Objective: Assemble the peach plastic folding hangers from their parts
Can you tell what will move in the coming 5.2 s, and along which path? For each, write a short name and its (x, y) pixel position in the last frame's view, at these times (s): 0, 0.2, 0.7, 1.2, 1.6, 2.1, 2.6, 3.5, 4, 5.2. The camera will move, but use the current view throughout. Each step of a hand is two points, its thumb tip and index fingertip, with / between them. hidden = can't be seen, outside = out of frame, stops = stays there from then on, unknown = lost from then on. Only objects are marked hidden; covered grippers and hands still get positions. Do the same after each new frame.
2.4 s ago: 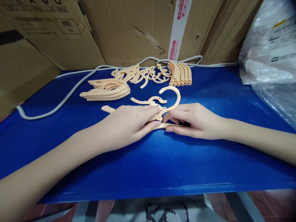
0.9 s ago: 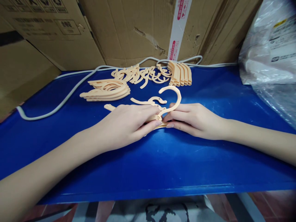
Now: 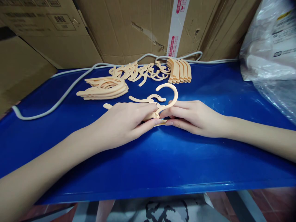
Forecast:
peach hanger arm with hook attached: (155, 114) (155, 114) (155, 114) (155, 115) (154, 115) (156, 112) (155, 106) (159, 104) (156, 98) (158, 109)
peach grooved hanger arm: (167, 121) (167, 121) (168, 122) (167, 122) (166, 122) (171, 124) (174, 122) (177, 117) (179, 116) (184, 111)
left hand: (161, 121)/(146, 124) (160, 121)/(147, 124) (159, 122)/(147, 124) (159, 123)/(147, 124) (159, 123)/(146, 126) (159, 117)/(153, 122) (158, 111)/(152, 117) (162, 107)/(163, 116) (160, 103)/(163, 110) (162, 114)/(157, 123)
right hand: (168, 124)/(161, 121) (168, 125)/(161, 121) (168, 124)/(163, 123) (168, 124)/(164, 123) (167, 124)/(163, 123) (168, 123)/(170, 123) (169, 132)/(161, 123) (169, 125)/(172, 124) (169, 124)/(177, 124) (166, 121)/(166, 115)

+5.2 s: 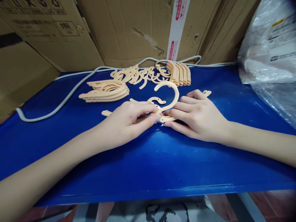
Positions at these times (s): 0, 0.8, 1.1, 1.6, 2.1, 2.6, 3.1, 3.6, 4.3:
peach hanger arm with hook attached: (158, 112) (157, 113) (158, 113) (158, 117) (158, 117) (158, 117) (157, 118) (156, 120) (157, 116)
peach grooved hanger arm: (183, 113) (183, 115) (181, 115) (178, 117) (177, 117) (177, 117) (177, 117) (177, 117) (178, 120)
left hand: (162, 117)/(157, 126) (160, 119)/(154, 127) (160, 119)/(152, 127) (160, 122)/(151, 129) (160, 123)/(153, 129) (159, 122)/(151, 129) (160, 125)/(149, 130) (159, 128)/(149, 129) (162, 121)/(156, 129)
right hand: (165, 124)/(166, 117) (165, 123)/(170, 119) (164, 125)/(164, 120) (167, 123)/(161, 121) (167, 124)/(161, 120) (168, 123)/(163, 120) (167, 123)/(161, 119) (168, 123)/(164, 121) (167, 125)/(164, 121)

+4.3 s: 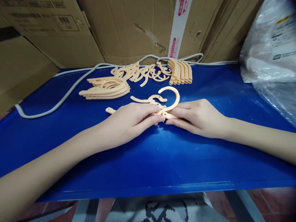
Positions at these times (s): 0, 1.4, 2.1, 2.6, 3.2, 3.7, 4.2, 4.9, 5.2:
peach grooved hanger arm: (179, 118) (195, 114) (203, 113) (202, 113) (196, 115) (192, 116) (189, 116) (188, 116) (187, 116)
left hand: (164, 118)/(158, 127) (165, 119)/(159, 127) (168, 123)/(162, 132) (167, 123)/(156, 132) (168, 123)/(163, 133) (167, 119)/(162, 131) (166, 119)/(159, 132) (164, 118)/(155, 130) (163, 119)/(155, 129)
right hand: (169, 122)/(166, 119) (168, 123)/(168, 114) (172, 121)/(172, 117) (172, 122)/(172, 118) (169, 123)/(171, 119) (165, 126)/(168, 118) (165, 126)/(173, 122) (164, 126)/(170, 122) (165, 126)/(168, 121)

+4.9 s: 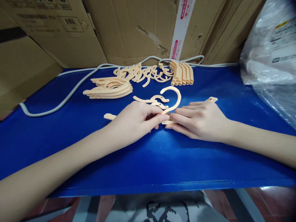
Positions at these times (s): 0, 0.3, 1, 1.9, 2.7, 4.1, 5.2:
peach grooved hanger arm: (191, 116) (189, 116) (183, 116) (191, 114) stops
left hand: (167, 117)/(159, 129) (166, 118)/(159, 129) (169, 124)/(156, 127) (165, 121)/(152, 126) (165, 120)/(152, 125) (166, 122)/(156, 124) (166, 120)/(154, 125)
right hand: (168, 126)/(173, 122) (168, 125)/(171, 120) (168, 126)/(167, 120) (171, 123)/(172, 119) (170, 124)/(171, 119) stops

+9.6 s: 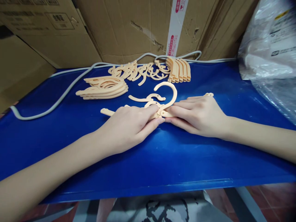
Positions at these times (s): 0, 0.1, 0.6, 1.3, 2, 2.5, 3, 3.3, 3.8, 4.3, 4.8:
peach hanger arm with hook attached: (158, 113) (158, 114) (151, 111) (160, 131) (159, 141) (157, 128) (144, 121) (143, 122) (144, 127) (145, 127) (146, 132)
peach grooved hanger arm: (187, 111) (187, 111) (189, 105) (185, 109) (184, 117) (185, 116) (186, 120) stops
small curved peach hanger clip: (148, 97) (148, 97) (148, 97) (148, 97) (148, 97) (148, 97) (148, 97) (151, 95) (155, 93) (160, 92) (160, 92)
left hand: (161, 119)/(151, 124) (161, 119)/(151, 124) (162, 114)/(142, 123) (170, 138)/(142, 137) (168, 144)/(142, 144) (152, 126)/(150, 129) (152, 111)/(151, 102) (153, 112)/(147, 103) (156, 118)/(153, 114) (155, 120)/(155, 116) (158, 130)/(158, 120)
right hand: (167, 119)/(167, 115) (168, 119)/(166, 116) (172, 108)/(167, 96) (171, 112)/(163, 107) (171, 122)/(162, 118) (172, 121)/(167, 120) (171, 127)/(165, 123) (172, 131)/(167, 126) (171, 134)/(169, 126) (171, 132)/(169, 125) (170, 129)/(164, 123)

